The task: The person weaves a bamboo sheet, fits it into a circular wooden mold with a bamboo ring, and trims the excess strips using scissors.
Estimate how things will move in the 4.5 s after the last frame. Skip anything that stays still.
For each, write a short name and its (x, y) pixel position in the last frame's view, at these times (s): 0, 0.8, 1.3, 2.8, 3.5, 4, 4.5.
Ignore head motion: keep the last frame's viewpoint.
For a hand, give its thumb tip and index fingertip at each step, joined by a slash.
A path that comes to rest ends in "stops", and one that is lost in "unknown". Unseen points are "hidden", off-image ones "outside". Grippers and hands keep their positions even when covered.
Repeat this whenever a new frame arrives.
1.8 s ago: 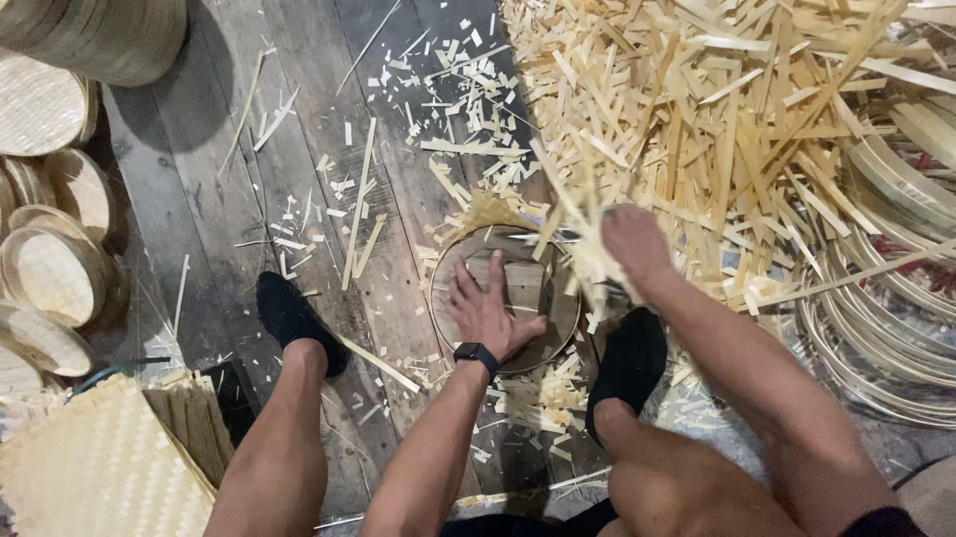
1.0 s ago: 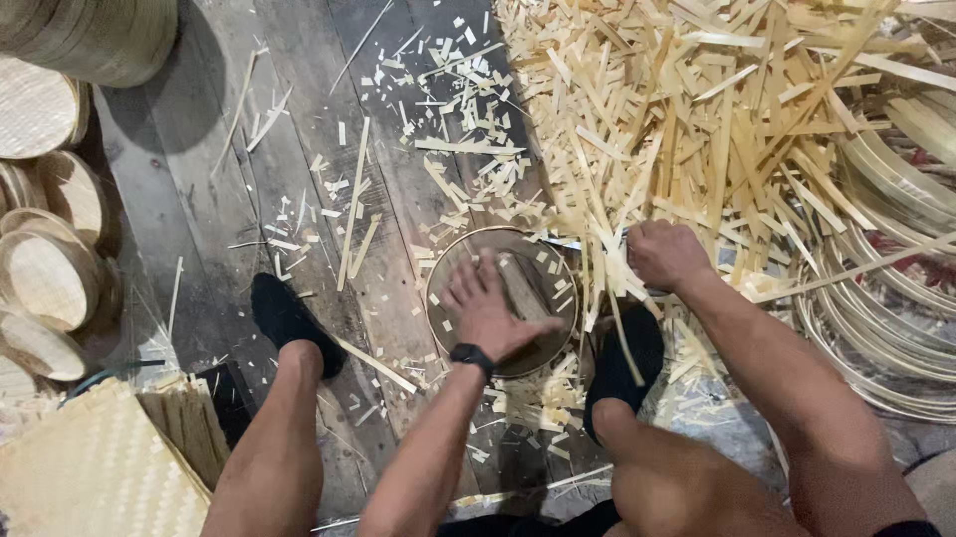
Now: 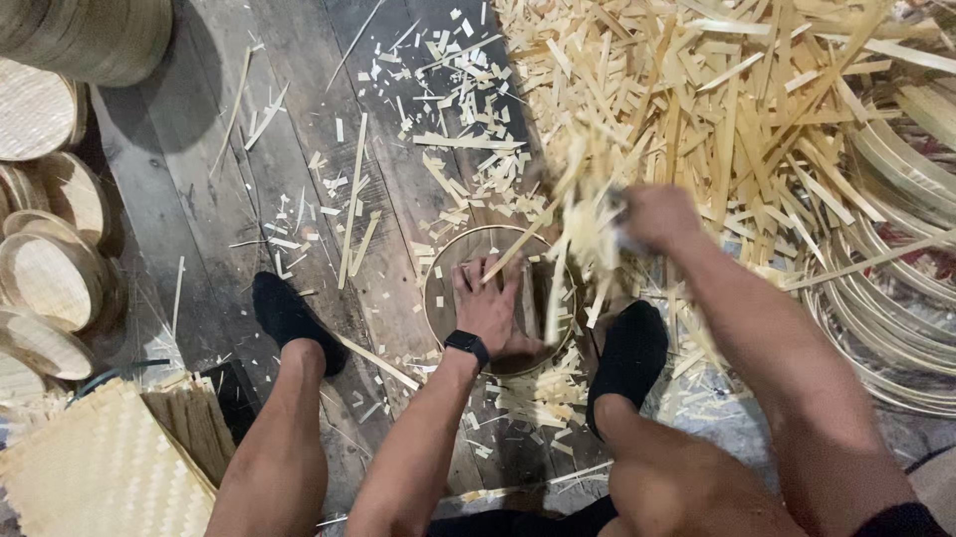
metal scissors: (618, 216) (690, 184) stops
round wooden mold: (500, 300) (514, 308) (502, 308) (511, 284) (562, 271) (545, 247) (590, 294)
round woven bamboo tray: (500, 303) (517, 306) (503, 309) (509, 294) (553, 262) (541, 222) (473, 285)
left hand: (540, 349)/(514, 256) (515, 232)/(504, 229) (433, 240)/(433, 254) (493, 341)/(495, 331) (518, 311)/(505, 271) (495, 258)/(493, 233) (422, 312)/(422, 299)
right hand: (634, 227)/(612, 206) (565, 276)/(573, 280) (567, 295)/(580, 289) (571, 308)/(570, 298) (567, 274)/(559, 246) (551, 249)/(531, 239) (662, 301)/(607, 265)

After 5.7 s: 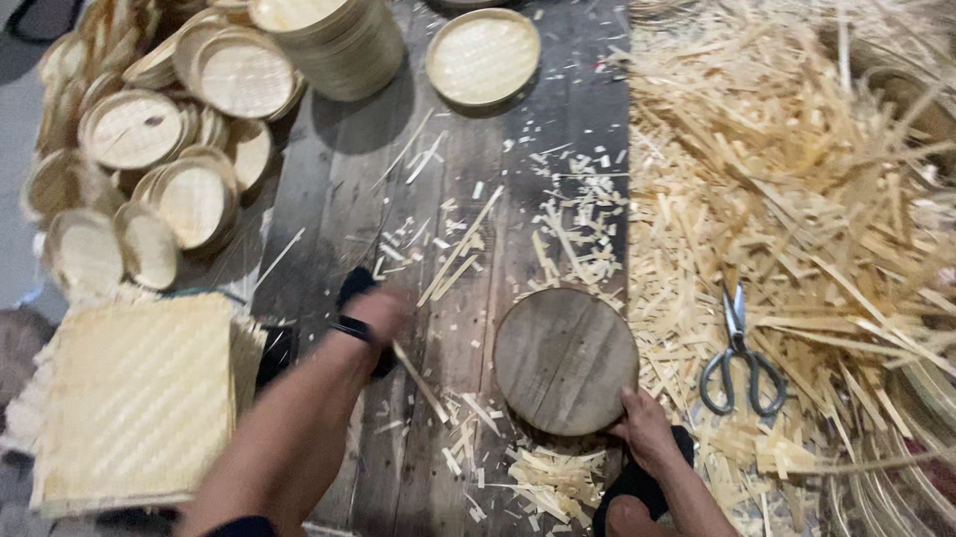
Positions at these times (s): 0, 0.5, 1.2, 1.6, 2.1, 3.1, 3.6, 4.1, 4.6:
square woven bamboo sheet: (134, 398) (122, 403) (118, 324) (546, 369) (559, 349) (544, 346) (548, 336) (576, 349) (576, 349)
thin bamboo ring: hidden hidden hidden hidden hidden outside outside outside (840, 308)
red plastic string: hidden hidden hidden hidden hidden outside outside outside (846, 492)
left hand: (406, 309)/(409, 304) (217, 392)/(198, 385) (171, 309)/(167, 279) (535, 442)/(565, 430) (493, 344)/(482, 348) (490, 340)/(480, 339) (501, 333)/(465, 307) (539, 291)/(505, 263) (603, 272)/(634, 282)
right hand: (626, 388)/(612, 384) (603, 416)/(595, 432) (647, 398)/(638, 418) (626, 382)/(626, 387) (629, 369)/(633, 368) outside outside unknown

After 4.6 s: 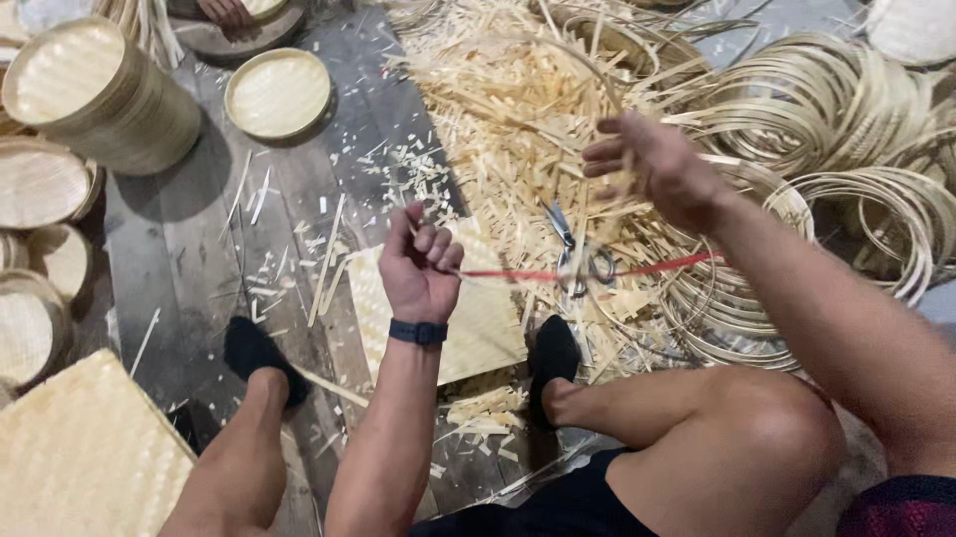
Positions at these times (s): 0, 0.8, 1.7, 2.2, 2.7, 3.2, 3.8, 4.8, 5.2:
thin bamboo ring: (530, 157) (439, 227) (444, 271) (444, 249) (451, 247) (437, 241) (420, 280) (421, 310) (424, 312)
red plastic string: (597, 272) (739, 319) stops
left hand: (392, 209)/(416, 205) (341, 261)/(357, 265) (325, 271)/(334, 303) (325, 281)/(343, 309) (350, 299)/(373, 325) (347, 307)/(380, 340) (320, 307)/(344, 319) (361, 332)/(354, 326) (364, 337)/(358, 330)
right hand: (628, 112)/(599, 134) (678, 223)/(671, 202) (518, 175)/(550, 205) (542, 173)/(551, 216) (567, 214)/(547, 238) (528, 247)/(517, 266) (508, 226)/(484, 239) (478, 282)/(475, 270) (477, 283)/(479, 278)

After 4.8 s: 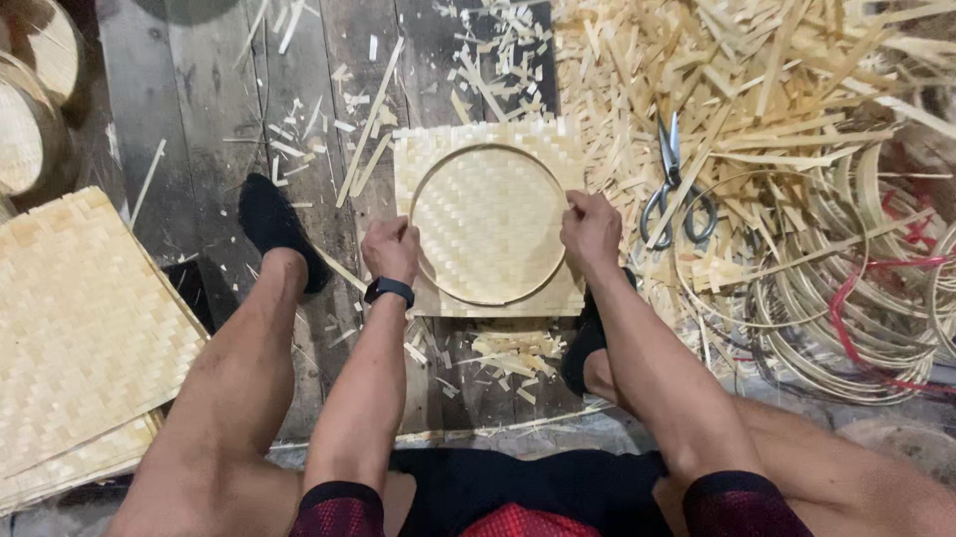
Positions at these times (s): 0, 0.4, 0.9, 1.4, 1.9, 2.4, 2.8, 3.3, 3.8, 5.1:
square woven bamboo sheet: (488, 218) (488, 218) (488, 218) (488, 218) (480, 215) (493, 233) (484, 240) (480, 240) (482, 244) (502, 237)
thin bamboo ring: (488, 224) (489, 226) (492, 221) (486, 226) (488, 232) (493, 243) (484, 243) (480, 243) (481, 248) (502, 241)
left hand: (411, 228)/(404, 217) (414, 233)/(407, 221) (417, 233)/(408, 222) (411, 238)/(405, 233) (419, 205)/(406, 182) (486, 156)/(485, 158) (481, 147)/(476, 159) (483, 150)/(472, 165) (466, 153)/(445, 128) (409, 235)/(405, 238)
right hand: (569, 210)/(569, 194) (567, 211)/(570, 202) (570, 209)/(577, 201) (564, 212)/(572, 204) (467, 286)/(473, 232) (459, 304)/(460, 259) (505, 158)/(502, 153) (528, 160)/(536, 180) (465, 140)/(471, 153) (649, 260)/(657, 260)

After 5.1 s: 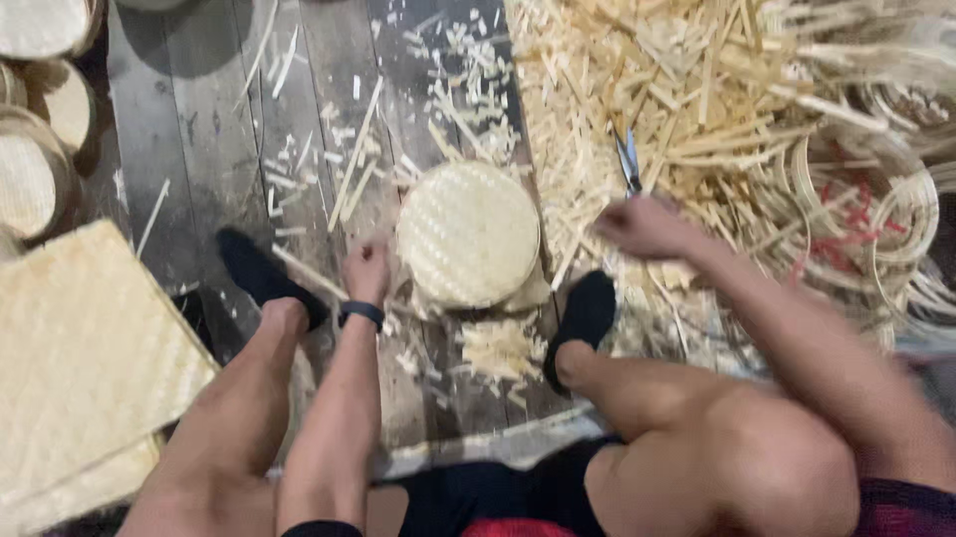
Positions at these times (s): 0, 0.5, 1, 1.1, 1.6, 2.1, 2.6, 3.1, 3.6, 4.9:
metal scissors: (635, 182) (635, 182) (635, 182) (635, 182) (635, 182) (635, 182) (617, 205) (575, 230) (564, 234) (536, 203)
round wooden mold: hidden (449, 191) (483, 223) (475, 225) (464, 231) (475, 223) stops
square woven bamboo sheet: (469, 236) (441, 207) (477, 222) (471, 225) (461, 233) (476, 226) stops
thin bamboo ring: (469, 240) (441, 211) hidden hidden hidden hidden hidden hidden hidden hidden
left hand: (382, 239)/(379, 244) (329, 217)/(347, 217) (499, 252)/(441, 193) (515, 258)/(462, 189) (501, 258)/(470, 192) (506, 267)/(476, 193) (501, 256)/(446, 200) (498, 252)/(456, 186) stops
right hand: (593, 231)/(604, 234) (554, 185)/(545, 203) (584, 217)/(587, 218) (592, 224)/(601, 220) (611, 257)/(615, 254) (641, 251)/(654, 264) (616, 253)/(636, 228) (576, 239)/(590, 222) (563, 246)/(577, 250) (541, 218)/(565, 207)

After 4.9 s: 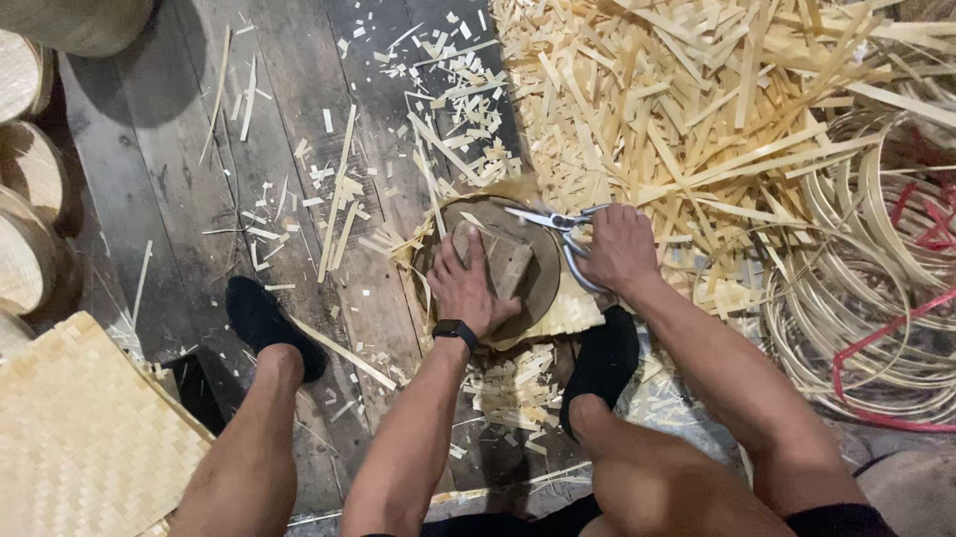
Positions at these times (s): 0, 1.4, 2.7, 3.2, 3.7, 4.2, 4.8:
metal scissors: (568, 227) (558, 236) (559, 237) (544, 231) (534, 229) (534, 233) (566, 243)
round wooden mold: (488, 268) (483, 282) (476, 290) stops
square woven bamboo sheet: (494, 268) (483, 290) (466, 285) (470, 279) (469, 286) (474, 287) (480, 290)
left hand: (517, 304)/(468, 226) (523, 302)/(454, 240) (524, 292)/(434, 249) (518, 315)/(462, 236) (505, 339)/(489, 243) (525, 304)/(467, 250) (517, 336)/(501, 260)
right hand: (573, 249)/(604, 232) (576, 253)/(599, 233) (575, 261)/(596, 253) (565, 249)/(581, 231) (570, 242)/(582, 233) (558, 246)/(574, 245) (588, 256)/(609, 249)

